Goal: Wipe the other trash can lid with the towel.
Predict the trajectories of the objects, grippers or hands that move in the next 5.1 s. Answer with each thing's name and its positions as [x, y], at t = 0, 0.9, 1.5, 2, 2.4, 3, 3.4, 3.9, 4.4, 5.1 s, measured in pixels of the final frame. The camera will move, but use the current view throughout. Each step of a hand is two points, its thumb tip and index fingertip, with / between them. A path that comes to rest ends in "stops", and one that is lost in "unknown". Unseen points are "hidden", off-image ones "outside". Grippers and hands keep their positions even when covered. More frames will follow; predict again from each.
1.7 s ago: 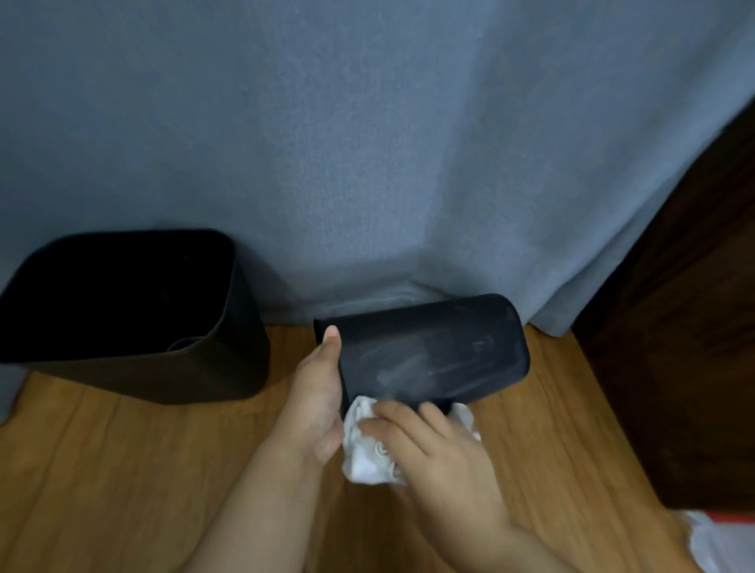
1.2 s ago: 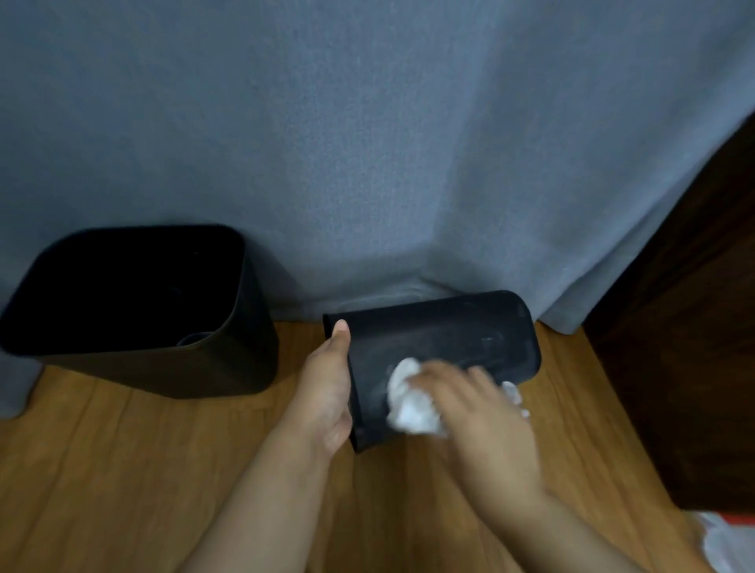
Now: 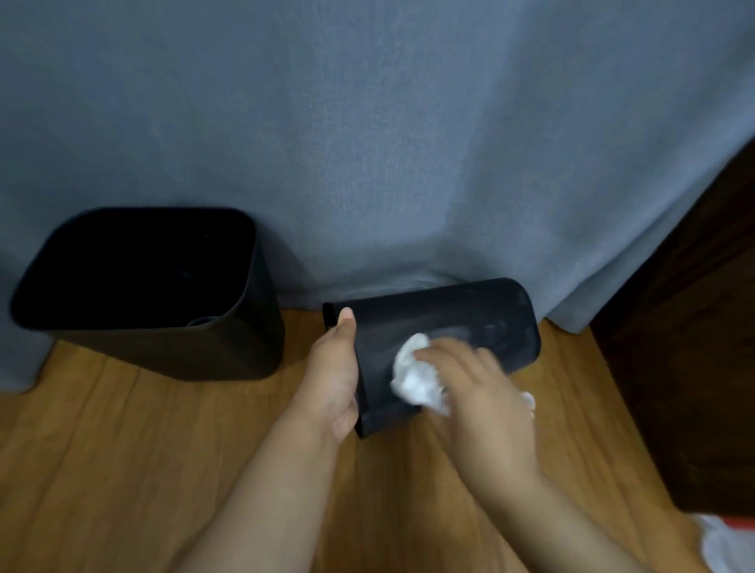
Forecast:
small black trash can with smudges: [432, 336] [432, 345] [430, 352] [430, 352] [424, 352] [425, 348] [418, 342] [423, 340] [429, 343] [421, 344]
white towel: [422, 378] [401, 408] [518, 350] [474, 371] [460, 366] [514, 328] [487, 361] [420, 396] [390, 418] [438, 346]
left hand: [348, 308]/[379, 319] [345, 307]/[379, 320] [348, 306]/[378, 313] [347, 307]/[380, 316] [348, 307]/[383, 318] [345, 321]/[380, 327] [331, 302]/[372, 316] [335, 302]/[379, 319] [339, 303]/[387, 323] [342, 300]/[382, 325]
right hand: [434, 396]/[417, 354] [408, 434]/[393, 391] [511, 348]/[515, 314] [468, 380]/[466, 345] [452, 381]/[449, 341] [511, 338]/[516, 309] [490, 373]/[489, 333] [420, 421]/[414, 375] [392, 432]/[379, 395] [414, 350]/[439, 282]

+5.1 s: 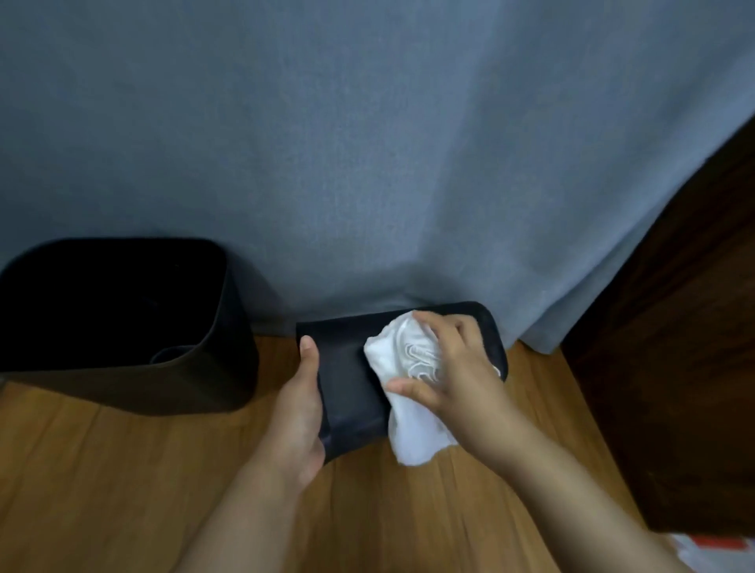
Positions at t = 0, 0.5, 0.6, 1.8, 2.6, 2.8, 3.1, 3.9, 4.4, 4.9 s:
small black trash can with smudges: [394, 373] [394, 371] [397, 369] [398, 375] [403, 365] [400, 358] [400, 356] [400, 351] [397, 364] [399, 364]
white towel: [410, 376] [505, 320] [499, 290] [344, 346] [500, 311] [362, 359] [340, 381] [350, 398] [493, 366] [510, 364]
left hand: [314, 331]/[356, 355] [312, 328]/[351, 345] [312, 330]/[351, 346] [308, 343]/[355, 353] [333, 374]/[360, 373] [332, 367]/[364, 376] unknown
right hand: [387, 382]/[411, 311] [544, 268]/[552, 269] [492, 272]/[511, 258] [338, 350]/[344, 309] [499, 314]/[513, 280] [368, 381]/[365, 328] [343, 417]/[338, 349] [358, 425]/[354, 357] [482, 396]/[499, 346] [508, 374]/[524, 334]

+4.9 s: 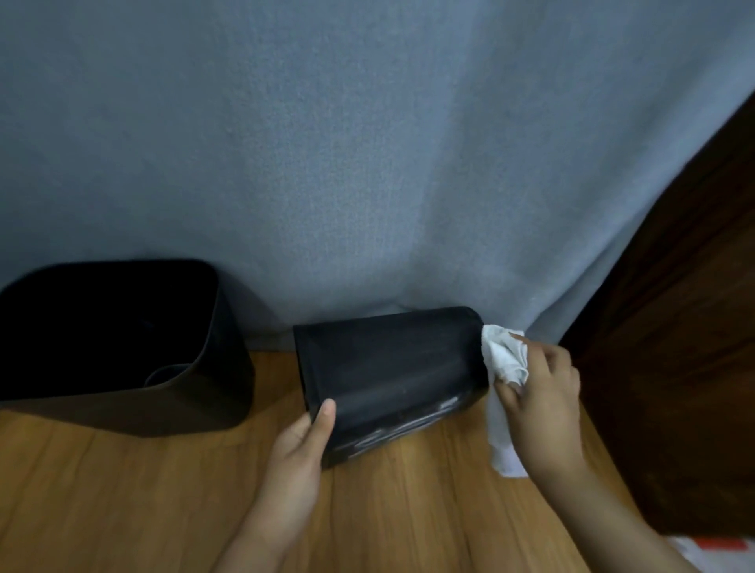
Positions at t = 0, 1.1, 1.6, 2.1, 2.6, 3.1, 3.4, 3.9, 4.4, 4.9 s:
small black trash can with smudges: [392, 378] [376, 411] [375, 423] [380, 425] [378, 426] [385, 426] [380, 425] [379, 422] [380, 434] [371, 439]
white towel: [504, 373] [392, 360] [401, 369] [404, 380] [415, 383] [351, 417] [391, 405] [413, 408] [411, 393] [467, 411]
left hand: [336, 399]/[356, 395] [329, 363]/[353, 360] [324, 358]/[352, 352] [314, 356]/[360, 365] [310, 354]/[358, 361] [313, 352]/[365, 373] [306, 349]/[353, 360] [300, 348]/[346, 361] [302, 356]/[347, 371] [292, 360]/[335, 370]
right hand: [502, 383]/[516, 343] [371, 379]/[405, 332] [401, 356]/[406, 314] [407, 408]/[411, 355] [409, 403]/[413, 340] [354, 450]/[340, 387] [386, 434]/[385, 378] [409, 416]/[411, 367] [407, 393]/[408, 354] [466, 374]/[474, 354]

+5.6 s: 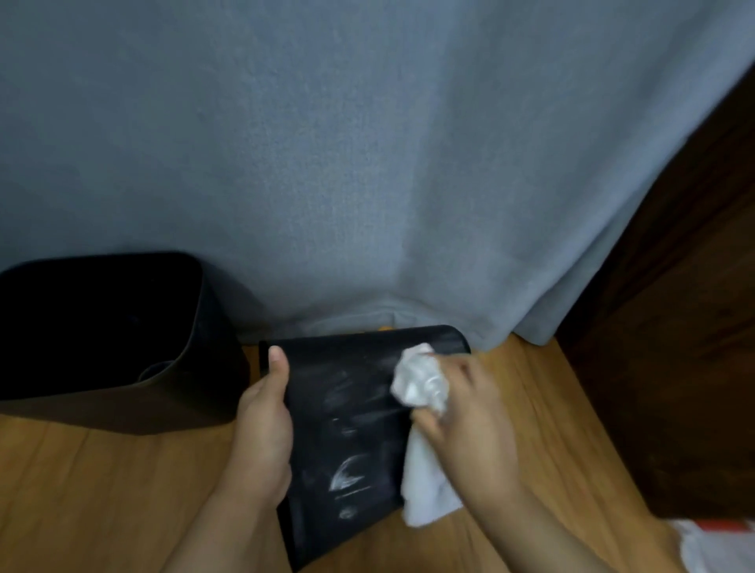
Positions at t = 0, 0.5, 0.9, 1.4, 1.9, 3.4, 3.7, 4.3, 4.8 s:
small black trash can with smudges: [366, 428] [365, 428] [364, 423] [365, 420] [364, 421] [367, 411] [365, 412] stops
white towel: [422, 399] [459, 407] [461, 412] [385, 428] [415, 410] [387, 437] [425, 418] [423, 398] [454, 375]
right hand: [417, 406]/[421, 365] [453, 408]/[467, 378] [454, 413]/[469, 375] [381, 446]/[376, 389] [410, 414]/[415, 372] [382, 453]/[380, 403] [414, 427]/[422, 382] [421, 381]/[425, 347] [445, 339]/[452, 320]

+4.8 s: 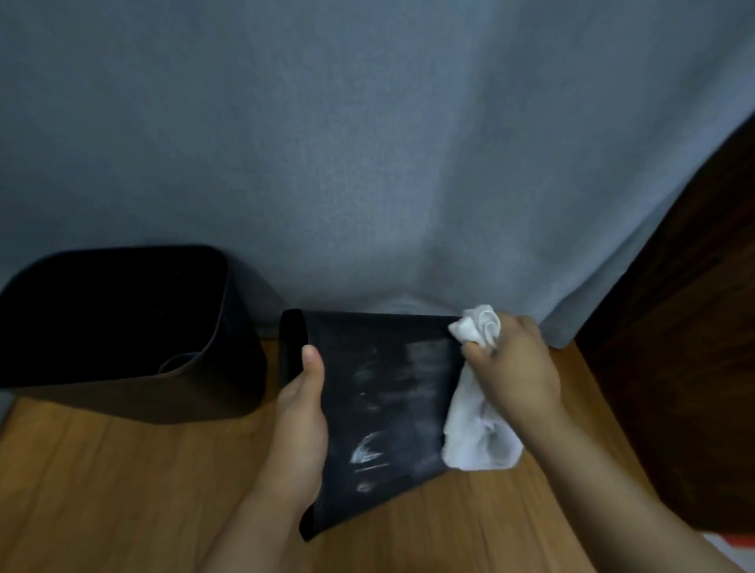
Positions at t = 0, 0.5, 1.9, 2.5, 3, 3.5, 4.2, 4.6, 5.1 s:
small black trash can with smudges: [383, 406] [394, 407] [394, 402] [403, 387] [412, 385] [411, 386] stops
white towel: [474, 376] [383, 376] [411, 392] [385, 426] [381, 441] [402, 431] [412, 433] [432, 421] [391, 454]
left hand: [313, 342]/[354, 347] [321, 336]/[366, 351] [318, 330]/[365, 343] [337, 359]/[385, 367] [341, 351]/[380, 359] [339, 354]/[381, 358] [330, 354]/[371, 356] [328, 353]/[367, 355] [327, 351]/[375, 358]
right hand: [467, 339]/[473, 320] [374, 381]/[370, 335] [406, 395]/[408, 348] [380, 442]/[365, 394] [377, 462]/[365, 401] [394, 448]/[391, 400] [406, 454]/[401, 407] [426, 438]/[420, 398] [386, 479]/[377, 427]

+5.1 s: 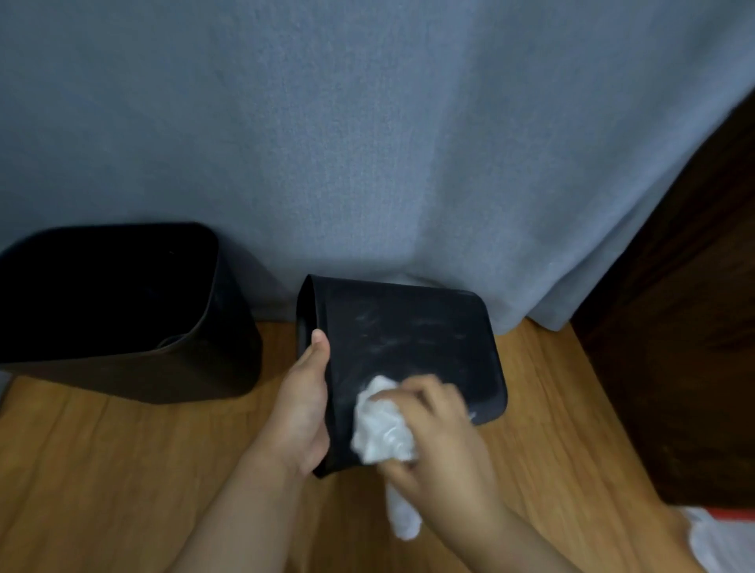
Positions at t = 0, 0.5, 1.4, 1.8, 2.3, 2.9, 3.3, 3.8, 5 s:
small black trash can with smudges: [399, 364] [390, 372] [399, 360] [394, 364] [392, 363] [394, 366] [406, 361] [415, 366] [407, 368]
white towel: [383, 430] [405, 408] [456, 408] [480, 408] [428, 431] [448, 420] [378, 423] [383, 406] [434, 373]
left hand: [321, 329]/[369, 337] [325, 339]/[365, 347] [330, 344]/[363, 345] [320, 347]/[352, 345] [316, 346]/[345, 344] [314, 351]/[342, 352] [326, 325]/[349, 342] [334, 339]/[372, 357] [330, 353]/[365, 361]
right hand: [379, 454]/[370, 403] [395, 416]/[394, 383] [445, 412]/[450, 375] [474, 407]/[487, 378] [424, 432]/[426, 399] [437, 419]/[439, 392] [375, 439]/[366, 392] [376, 416]/[373, 367] [427, 371]/[430, 339]

